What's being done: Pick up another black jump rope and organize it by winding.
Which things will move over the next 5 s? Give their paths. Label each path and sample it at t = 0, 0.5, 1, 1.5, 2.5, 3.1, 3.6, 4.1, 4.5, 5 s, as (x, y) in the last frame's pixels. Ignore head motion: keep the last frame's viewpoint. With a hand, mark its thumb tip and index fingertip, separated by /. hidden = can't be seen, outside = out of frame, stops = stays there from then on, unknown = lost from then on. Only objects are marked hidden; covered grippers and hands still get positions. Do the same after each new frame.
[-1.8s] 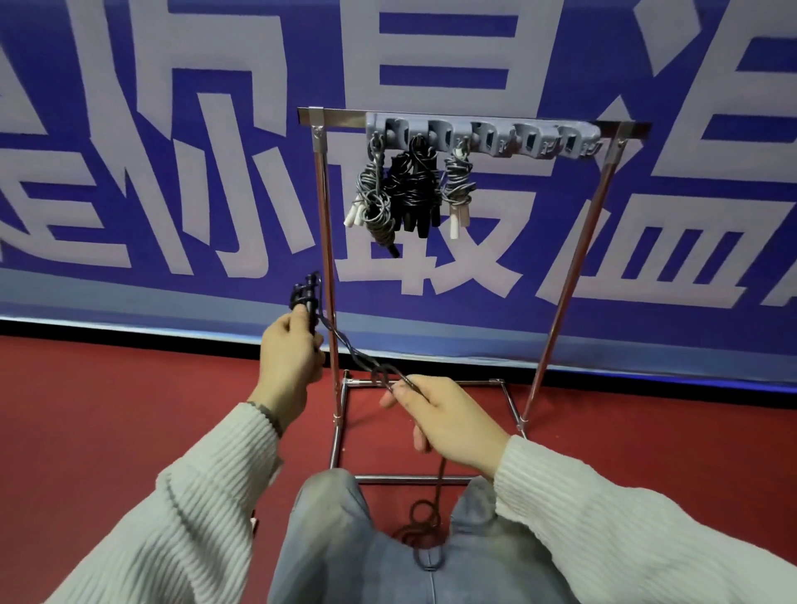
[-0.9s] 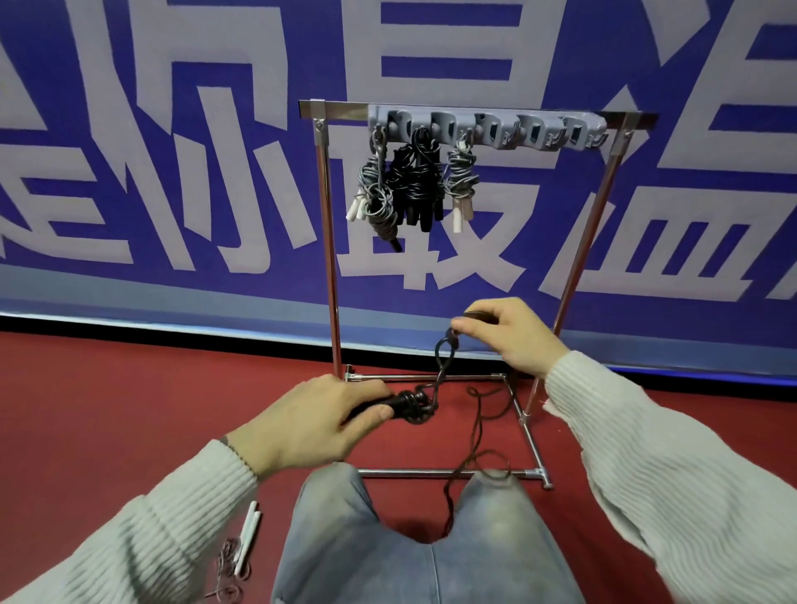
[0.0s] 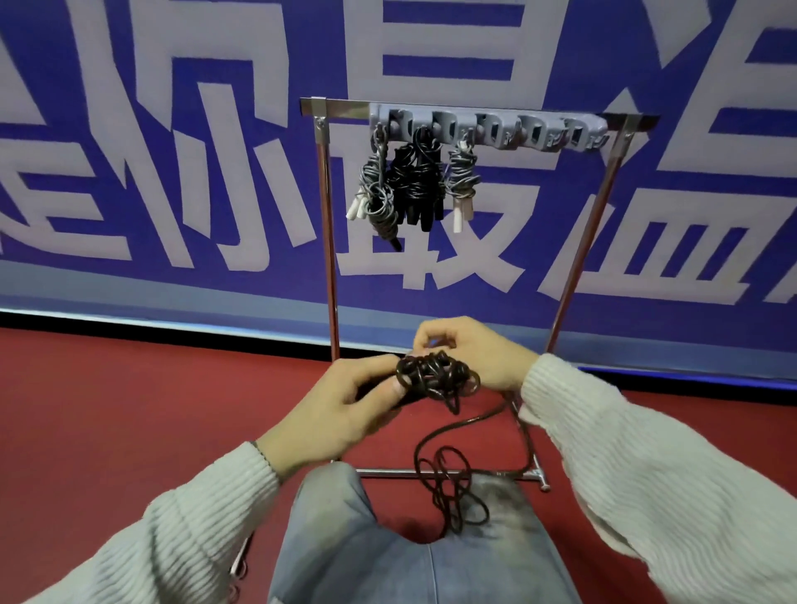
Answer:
black jump rope: (427, 376) (400, 388) (381, 343) (420, 418) (441, 444) (402, 415) (369, 337) (361, 332) (328, 298) (284, 307)
left hand: (410, 374)/(412, 396) (390, 396)/(391, 384) (368, 362)/(368, 374) (387, 426)/(380, 433) (409, 447)/(409, 453) (392, 417)/(388, 415) (361, 356)/(363, 369) (349, 352)/(357, 368) (322, 321)/(334, 329) (285, 326)/(292, 341)
right hand: (410, 358)/(422, 367) (398, 383)/(413, 389) (389, 433)/(396, 447) (392, 379)/(399, 395) (398, 382)/(406, 382) (405, 409)/(400, 405) (404, 420)/(388, 418) (435, 403)/(423, 378) (419, 430)/(405, 409) (421, 413)/(407, 428)

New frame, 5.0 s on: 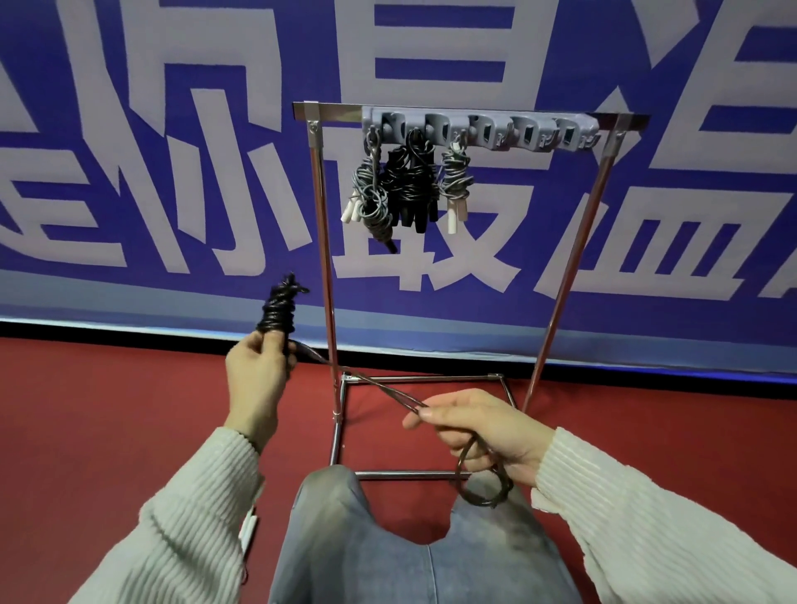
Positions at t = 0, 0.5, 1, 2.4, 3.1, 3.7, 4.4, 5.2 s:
black jump rope: (279, 311) (438, 447) (402, 405) (365, 332) (330, 314) (380, 346) (406, 353) (433, 372)
left hand: (280, 330)/(288, 344) (403, 452)/(400, 463) (381, 415)/(375, 413) (357, 356)/(371, 359) (331, 336)/(330, 338) (366, 363)/(362, 381) (396, 372)/(395, 383) (430, 403)/(437, 409)
right hand: (417, 415)/(403, 430) (451, 355)/(452, 375) (422, 384)/(417, 388) (432, 410)/(416, 394) (438, 372)/(423, 388) (417, 418)/(438, 430) (431, 418)/(427, 434) (449, 361)/(418, 358)

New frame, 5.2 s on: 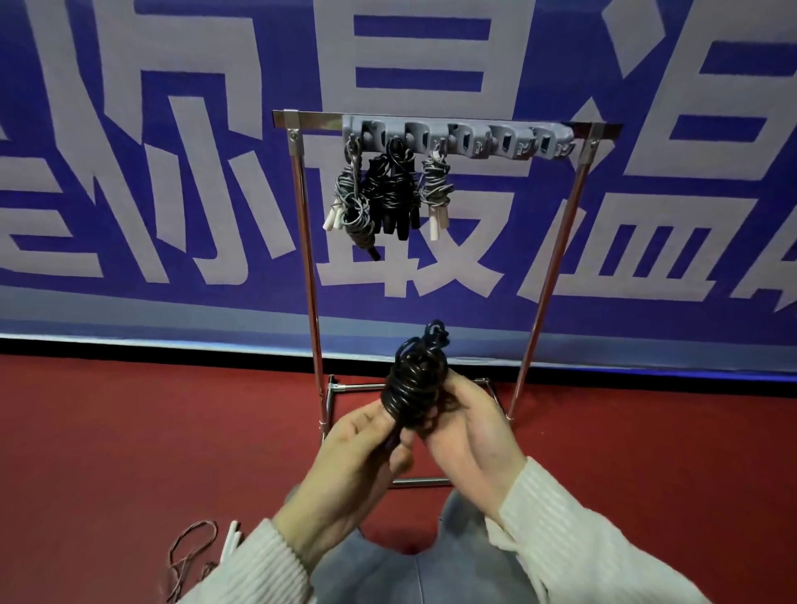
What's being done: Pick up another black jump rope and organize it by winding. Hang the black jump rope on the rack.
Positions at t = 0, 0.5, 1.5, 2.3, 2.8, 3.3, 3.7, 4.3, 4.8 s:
black jump rope: (413, 380) (422, 402) (381, 387) (383, 415) (384, 415) (379, 404) (386, 381) (398, 396) (461, 200)
left hand: (410, 411)/(417, 417) (390, 419)/(407, 423) (374, 354)/(367, 335) (372, 365)/(378, 355) (375, 359)/(388, 354) (389, 383)/(380, 357) (405, 383)/(401, 355) (408, 376)/(421, 369) (479, 158)/(485, 162)
right hand: (429, 368)/(399, 367) (411, 371)/(407, 382) (399, 379)/(397, 378) (391, 382)/(395, 379) (393, 381)/(386, 368) (391, 383)/(402, 378) (403, 371)/(404, 359) (419, 382)/(423, 364) (492, 161)/(485, 166)

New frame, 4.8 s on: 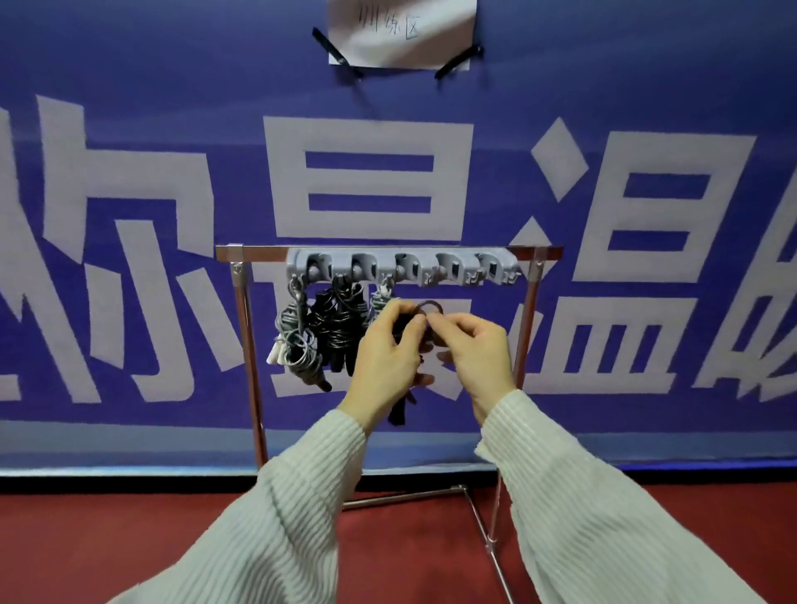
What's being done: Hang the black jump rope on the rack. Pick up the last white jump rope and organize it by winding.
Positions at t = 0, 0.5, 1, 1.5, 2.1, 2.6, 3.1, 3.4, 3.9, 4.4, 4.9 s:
black jump rope: (407, 349) (430, 310) (430, 312) (430, 321) (428, 319) (435, 320) (429, 323) stops
left hand: (419, 317)/(426, 320) (428, 266)/(434, 265) (428, 285)/(412, 263) (438, 296)/(402, 282) (432, 327)/(407, 296) (441, 338)/(421, 294) (389, 356)/(393, 352) (326, 384)/(337, 390) (95, 522)/(106, 536) outside outside
right hand: (434, 317)/(427, 321) (444, 269)/(439, 269) (440, 288)/(443, 286) (442, 300)/(439, 291) (448, 326)/(449, 309) (452, 341)/(450, 330) (414, 362)/(408, 368) (346, 388)/(342, 396) (167, 511)/(161, 524) outside outside

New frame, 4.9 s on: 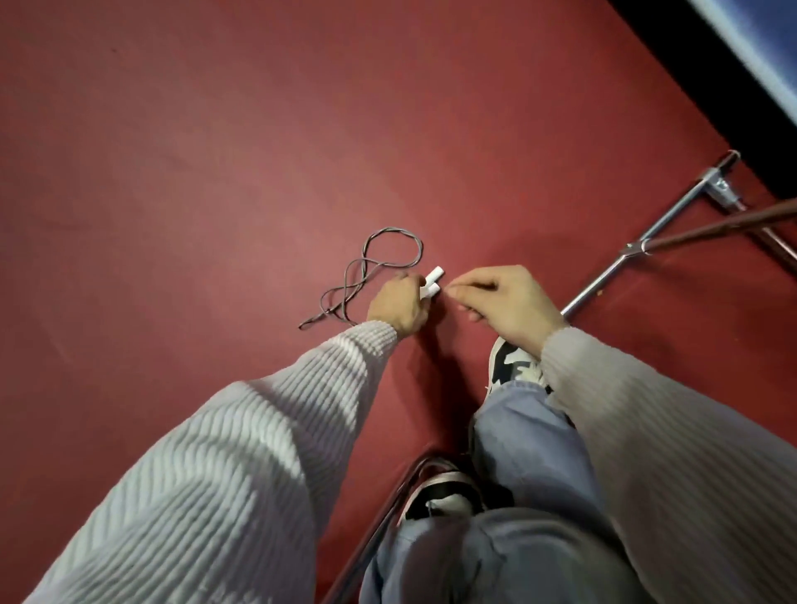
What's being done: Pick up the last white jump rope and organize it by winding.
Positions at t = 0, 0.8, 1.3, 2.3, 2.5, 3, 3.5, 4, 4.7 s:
white-handled jump rope with gray cord: (425, 286) (480, 280) hidden hidden hidden hidden hidden hidden hidden
left hand: (430, 296)/(421, 296) (491, 302)/(489, 306) unknown
right hand: (450, 291)/(445, 295) (518, 341)/(512, 318) unknown

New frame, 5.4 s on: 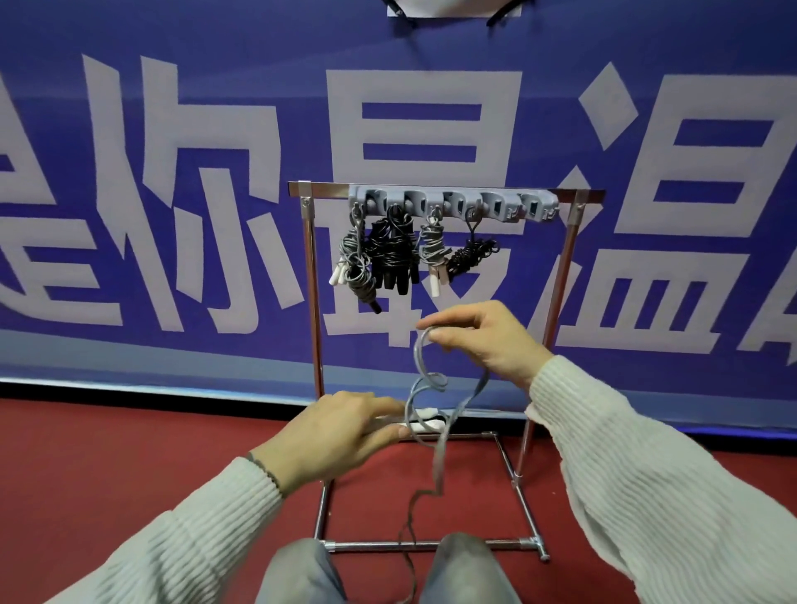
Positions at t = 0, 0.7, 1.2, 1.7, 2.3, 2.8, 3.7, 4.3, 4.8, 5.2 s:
white-handled jump rope with gray cord: (417, 421) (387, 391) (376, 315) (419, 398) (425, 442) (425, 436) (435, 431) (430, 454) (394, 433) (413, 398)
left hand: (413, 429)/(413, 407) (392, 386)/(392, 370) (361, 327)/(352, 330) (408, 408)/(408, 398) (412, 446)/(427, 424) (409, 441)/(399, 440) (411, 434)/(408, 444) (409, 451)/(411, 458) (388, 436)/(375, 431) (394, 410)/(373, 411)
right hand: (432, 333)/(419, 327) (389, 377)/(385, 394) (407, 411)/(417, 435) (417, 368)/(418, 381) (412, 370)/(413, 387) (412, 389)/(429, 409) (420, 412)/(422, 415) (409, 415)/(417, 410) (393, 452)/(423, 464) (396, 421)/(396, 447)

